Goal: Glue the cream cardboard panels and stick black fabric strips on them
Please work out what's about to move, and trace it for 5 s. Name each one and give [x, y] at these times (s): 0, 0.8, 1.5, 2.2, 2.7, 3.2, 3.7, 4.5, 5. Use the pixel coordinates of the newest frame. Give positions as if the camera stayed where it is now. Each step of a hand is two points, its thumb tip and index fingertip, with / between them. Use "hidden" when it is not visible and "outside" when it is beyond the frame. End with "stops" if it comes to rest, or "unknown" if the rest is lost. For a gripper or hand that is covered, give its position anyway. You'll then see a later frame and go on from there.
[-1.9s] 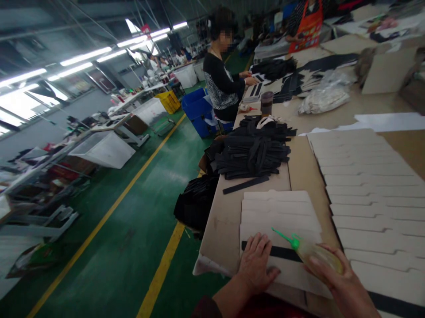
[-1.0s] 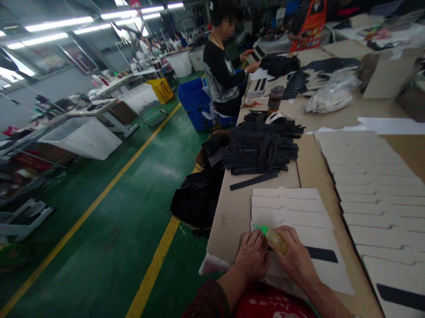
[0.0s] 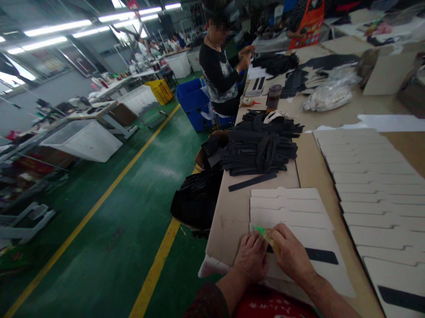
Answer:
yellowish glue bottle with green nozzle: [272, 239] [271, 241] [272, 242] [289, 244] [306, 248] [305, 249] [314, 250] [317, 256] [333, 258]
left hand: [270, 259]/[271, 240] [270, 259]/[270, 240] [270, 259]/[270, 240] [269, 258]/[269, 239] [267, 256]/[269, 238] [264, 256]/[269, 239] [262, 255]/[269, 238] stops
right hand: [276, 243]/[267, 239] [275, 243]/[267, 241] [276, 241]/[267, 238] [292, 246]/[283, 240] [308, 250]/[299, 241] [307, 253]/[298, 242] [319, 255]/[310, 244] [325, 260]/[314, 248] [338, 263]/[330, 250]

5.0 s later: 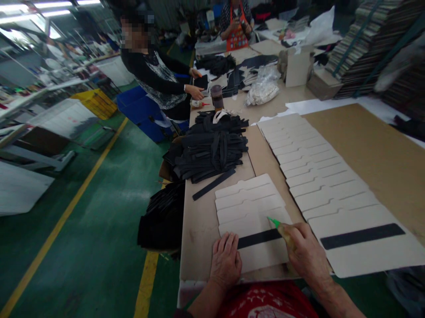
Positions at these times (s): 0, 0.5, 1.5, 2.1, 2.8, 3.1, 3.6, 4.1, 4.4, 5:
yellowish glue bottle with green nozzle: [287, 234] [302, 230] [291, 213] [286, 215] [269, 217] [290, 212] [282, 215] [271, 218] [261, 219] [237, 225]
right hand: [291, 237]/[284, 228] [301, 233]/[297, 225] [286, 212]/[290, 209] [283, 214]/[283, 210] [271, 218]/[268, 213] [287, 214]/[287, 209] [283, 215]/[282, 210] [268, 218]/[266, 215] [259, 219]/[256, 215] [240, 225]/[236, 220]

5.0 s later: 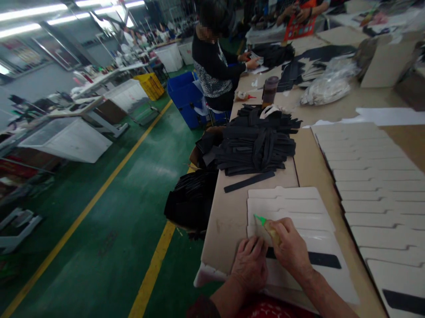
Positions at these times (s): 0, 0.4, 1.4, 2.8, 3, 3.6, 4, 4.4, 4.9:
yellowish glue bottle with green nozzle: [272, 231] [268, 231] [275, 234] [298, 237] [275, 236] [345, 244] [331, 242] [351, 225] [343, 220]
left hand: [269, 265]/[269, 244] [269, 266]/[269, 243] [261, 261]/[268, 243] [261, 261]/[268, 244] [260, 260]/[268, 243] [260, 259]/[268, 243] [258, 256]/[267, 243] [258, 256]/[267, 243] [264, 258]/[266, 244]
right hand: [276, 233]/[271, 225] [271, 233]/[266, 225] [279, 235]/[271, 227] [298, 237]/[294, 231] [280, 236]/[273, 230] [342, 243]/[344, 238] [327, 240]/[327, 235] [347, 222]/[350, 221] [339, 219]/[337, 215]

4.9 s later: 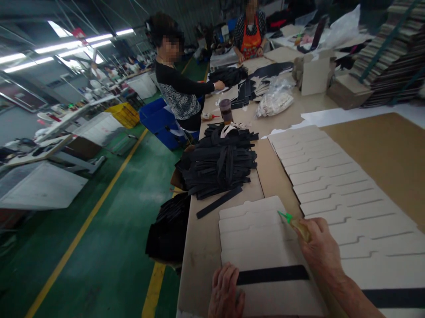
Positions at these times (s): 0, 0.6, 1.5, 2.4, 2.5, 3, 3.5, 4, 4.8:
yellowish glue bottle with green nozzle: [300, 229] [283, 234] [271, 232] [252, 233] [243, 236] [233, 238] [245, 237] [269, 233] [277, 232]
right hand: [296, 228]/[296, 224] [284, 233]/[283, 227] [268, 231]/[269, 228] [248, 234]/[246, 229] [244, 235]/[241, 230] [236, 237]/[231, 233] [246, 238]/[242, 233] [265, 234]/[265, 229] [275, 233]/[275, 228]

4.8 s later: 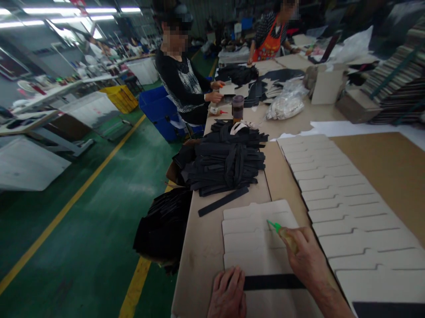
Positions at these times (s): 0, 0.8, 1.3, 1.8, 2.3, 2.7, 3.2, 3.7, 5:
yellowish glue bottle with green nozzle: [288, 238] [300, 237] [306, 218] [293, 220] [291, 220] [292, 219] [303, 219] [295, 220] [267, 221]
left hand: [241, 292]/[245, 274] [243, 291]/[245, 274] [243, 291]/[245, 274] [243, 291]/[245, 274] [244, 291]/[245, 274] [245, 292]/[246, 274] [245, 293]/[245, 274] [245, 293]/[246, 274] [248, 298]/[247, 275]
right hand: [287, 238]/[285, 234] [298, 236]/[300, 232] [301, 214]/[305, 214] [293, 218]/[294, 214] [286, 219]/[285, 215] [286, 218]/[287, 215] [297, 218]/[299, 214] [293, 218]/[295, 215] [264, 220]/[266, 217]

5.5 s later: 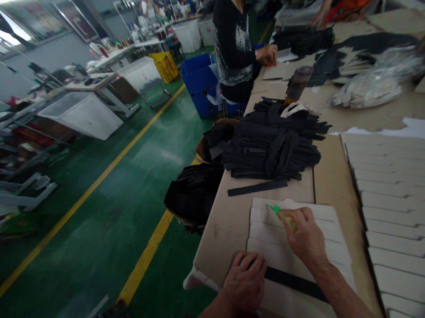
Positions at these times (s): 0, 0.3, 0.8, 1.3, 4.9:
yellowish glue bottle with green nozzle: [287, 220] [276, 218] [274, 218] [271, 221] hidden
left hand: [266, 285]/[269, 264] [266, 284]/[268, 264] [266, 285]/[268, 264] [266, 284]/[268, 262] outside
right hand: [286, 218]/[286, 214] [278, 218]/[276, 213] [277, 219]/[271, 213] [276, 221]/[270, 215] unknown

